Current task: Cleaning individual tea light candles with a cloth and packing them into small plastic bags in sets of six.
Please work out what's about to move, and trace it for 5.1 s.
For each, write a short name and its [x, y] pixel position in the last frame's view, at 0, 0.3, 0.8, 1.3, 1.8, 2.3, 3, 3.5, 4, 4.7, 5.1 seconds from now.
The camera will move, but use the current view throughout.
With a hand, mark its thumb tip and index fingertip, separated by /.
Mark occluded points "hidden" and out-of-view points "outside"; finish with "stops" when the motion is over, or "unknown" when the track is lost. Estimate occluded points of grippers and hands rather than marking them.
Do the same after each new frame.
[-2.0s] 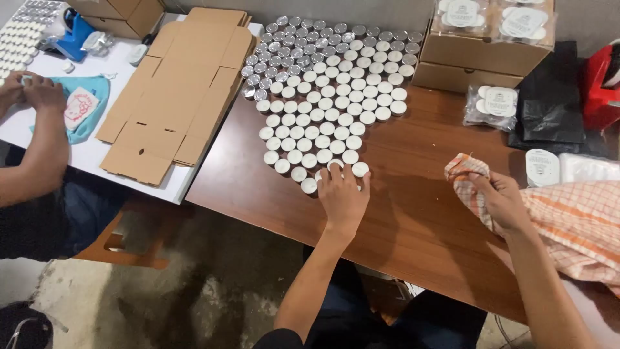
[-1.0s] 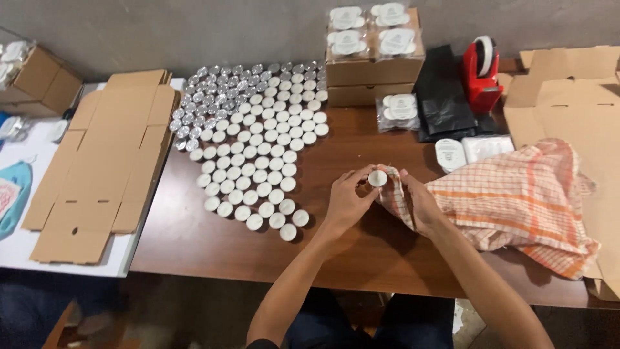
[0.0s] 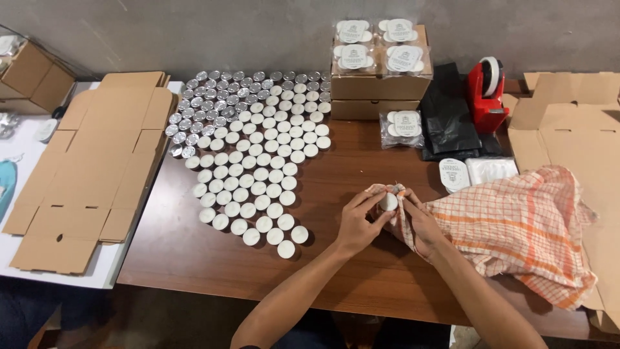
orange and white checked cloth: [504, 229] [501, 228] [500, 226] [500, 223] [497, 223] [497, 225] stops
right hand: [400, 198]/[402, 197] [399, 200]/[398, 202] [395, 208]/[391, 195] [400, 206]/[401, 207] [394, 205]/[399, 207] [393, 210]/[393, 202] [391, 210]/[388, 199] [390, 206]/[393, 206] [390, 207]/[384, 201] [395, 209]/[396, 211] [396, 208]/[389, 203]

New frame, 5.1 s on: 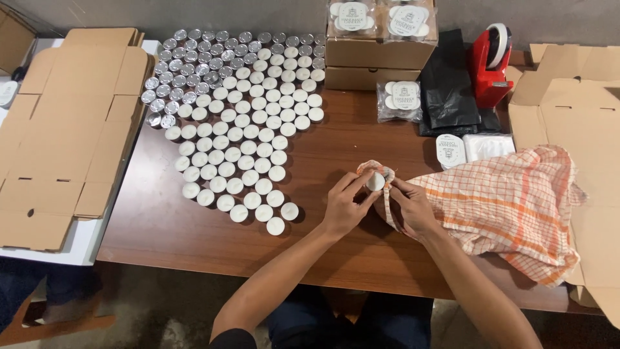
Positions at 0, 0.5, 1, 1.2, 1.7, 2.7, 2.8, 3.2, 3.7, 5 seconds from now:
white tea light candle: [376, 181] [376, 181] [377, 182] [376, 181] [374, 181] [377, 183] [377, 182] [374, 182] [375, 182] [380, 152]
left hand: [380, 189]/[373, 172] [380, 190]/[374, 173] [379, 190]/[374, 173] [379, 190]/[372, 173] [379, 190]/[372, 172] [378, 191]/[375, 173] [379, 189]/[376, 171] [377, 190]/[373, 172] [378, 190]/[373, 174] [349, 203]/[335, 185]
right hand: [390, 185]/[384, 179] [388, 187]/[386, 184] [385, 185]/[382, 178] [388, 189]/[388, 187] [388, 186]/[387, 186] [387, 189]/[381, 180] [386, 187]/[384, 183] [389, 187]/[384, 183] [386, 188]/[384, 182] [432, 171]/[436, 170]

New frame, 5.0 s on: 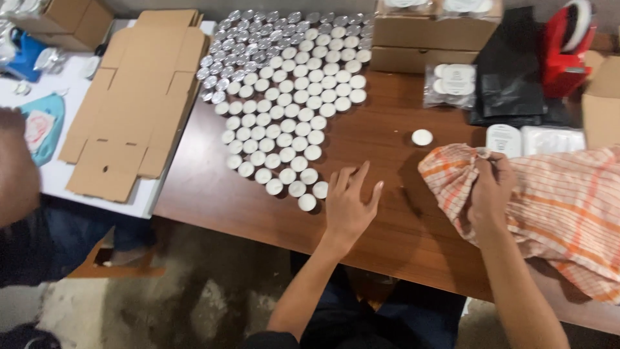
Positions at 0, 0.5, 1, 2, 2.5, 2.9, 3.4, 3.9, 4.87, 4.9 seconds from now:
orange and white checked cloth: [538, 206] [513, 203] [527, 209] [549, 200] [546, 202] [542, 198] stops
white tea light candle: [321, 190] [318, 191] [333, 188] [420, 162] [419, 166] stops
left hand: [380, 182]/[368, 163] [324, 193]/[304, 188] [339, 196]/[325, 184] [423, 171]/[421, 151] [419, 173]/[416, 154] stops
right hand: [477, 160]/[482, 159] [473, 161]/[472, 162] [465, 165]/[465, 159] [429, 168]/[433, 166] [430, 177]/[430, 160] [428, 170]/[429, 168] [426, 174]/[423, 170] [432, 173]/[430, 176] [429, 174]/[427, 171] [426, 175]/[425, 170]

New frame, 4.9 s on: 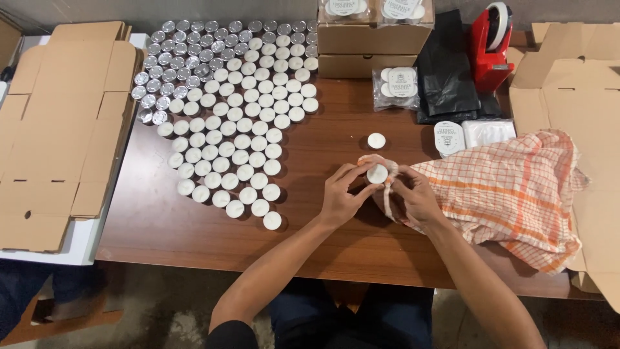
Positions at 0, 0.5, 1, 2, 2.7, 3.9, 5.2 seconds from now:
orange and white checked cloth: [488, 193] [488, 193] [489, 193] [488, 193] [490, 193] [470, 199] [506, 195]
white tea light candle: [377, 174] [376, 174] [380, 176] [375, 173] [371, 164] [362, 141] [362, 141]
white tea light candle: [272, 220] [272, 220] [272, 220] [272, 220] [272, 220] [272, 220] [389, 163]
left hand: [382, 183]/[373, 164] [380, 183]/[373, 164] [384, 186]/[378, 167] [379, 181]/[373, 162] [376, 174]/[367, 155] [289, 216]/[267, 215] [399, 178]/[393, 155]
right hand: [387, 179]/[386, 174] [389, 176]/[390, 177] [396, 176]/[388, 168] [388, 177]/[383, 172] [402, 168]/[404, 164] [422, 164]/[424, 166] [403, 164]/[399, 160]

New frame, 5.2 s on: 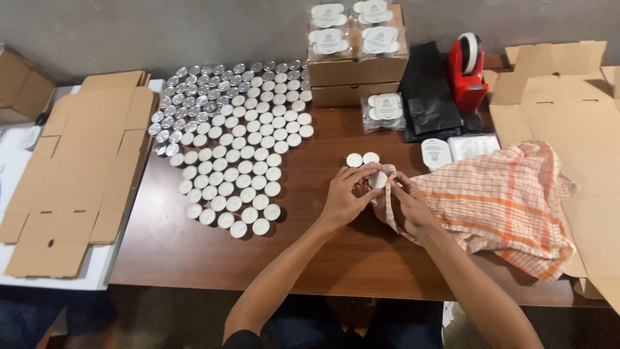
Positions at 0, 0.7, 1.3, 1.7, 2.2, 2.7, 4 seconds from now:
orange and white checked cloth: [486, 202] [477, 203] stops
white tea light candle: [378, 179] [367, 185] [366, 186] [366, 187] [371, 187] [369, 187] [364, 187]
left hand: [384, 190]/[377, 171] [371, 192]/[363, 173] [369, 194]/[363, 177] [371, 194]/[362, 177] [373, 195]/[366, 177] [370, 194]/[363, 177] [369, 194]/[360, 177]
right hand: [390, 179]/[387, 176] [384, 189]/[382, 190] [383, 190]/[382, 191] [381, 191]/[383, 196] [378, 193]/[374, 179] [383, 190]/[382, 188] [380, 192]/[381, 193]

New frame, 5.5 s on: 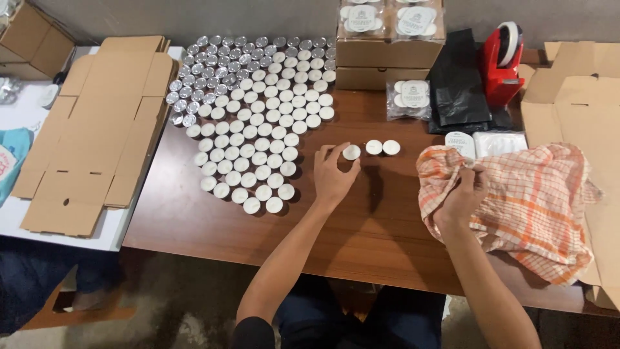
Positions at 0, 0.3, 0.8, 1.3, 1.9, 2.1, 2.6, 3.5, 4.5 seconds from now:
orange and white checked cloth: [513, 204] [514, 204] [513, 204] [488, 208] [480, 210] [484, 209] [503, 204] [500, 199] [497, 201]
white tea light candle: [391, 147] [391, 147] [404, 149] stops
white tea light candle: [374, 147] [374, 147] [391, 140] stops
white tea light candle: [352, 152] [355, 151] [374, 143] stops
white tea light candle: [286, 192] [286, 192] [286, 192] [285, 193] [283, 194] [292, 192] [386, 171] [392, 177] [392, 183]
left hand: [357, 162]/[349, 146] [360, 159]/[352, 145] [381, 153]/[370, 134] [314, 179]/[295, 169] [288, 195]/[273, 199] [297, 196]/[283, 191] [394, 181]/[388, 162] [397, 182]/[392, 163] [398, 189]/[392, 168]
right hand: [461, 168]/[466, 175] [454, 167]/[460, 171] [453, 169]/[457, 172] [435, 170]/[441, 175] [430, 174]/[435, 180] [424, 174]/[429, 177] [395, 179]/[389, 164] [407, 175]/[403, 171] [405, 182]/[400, 176]

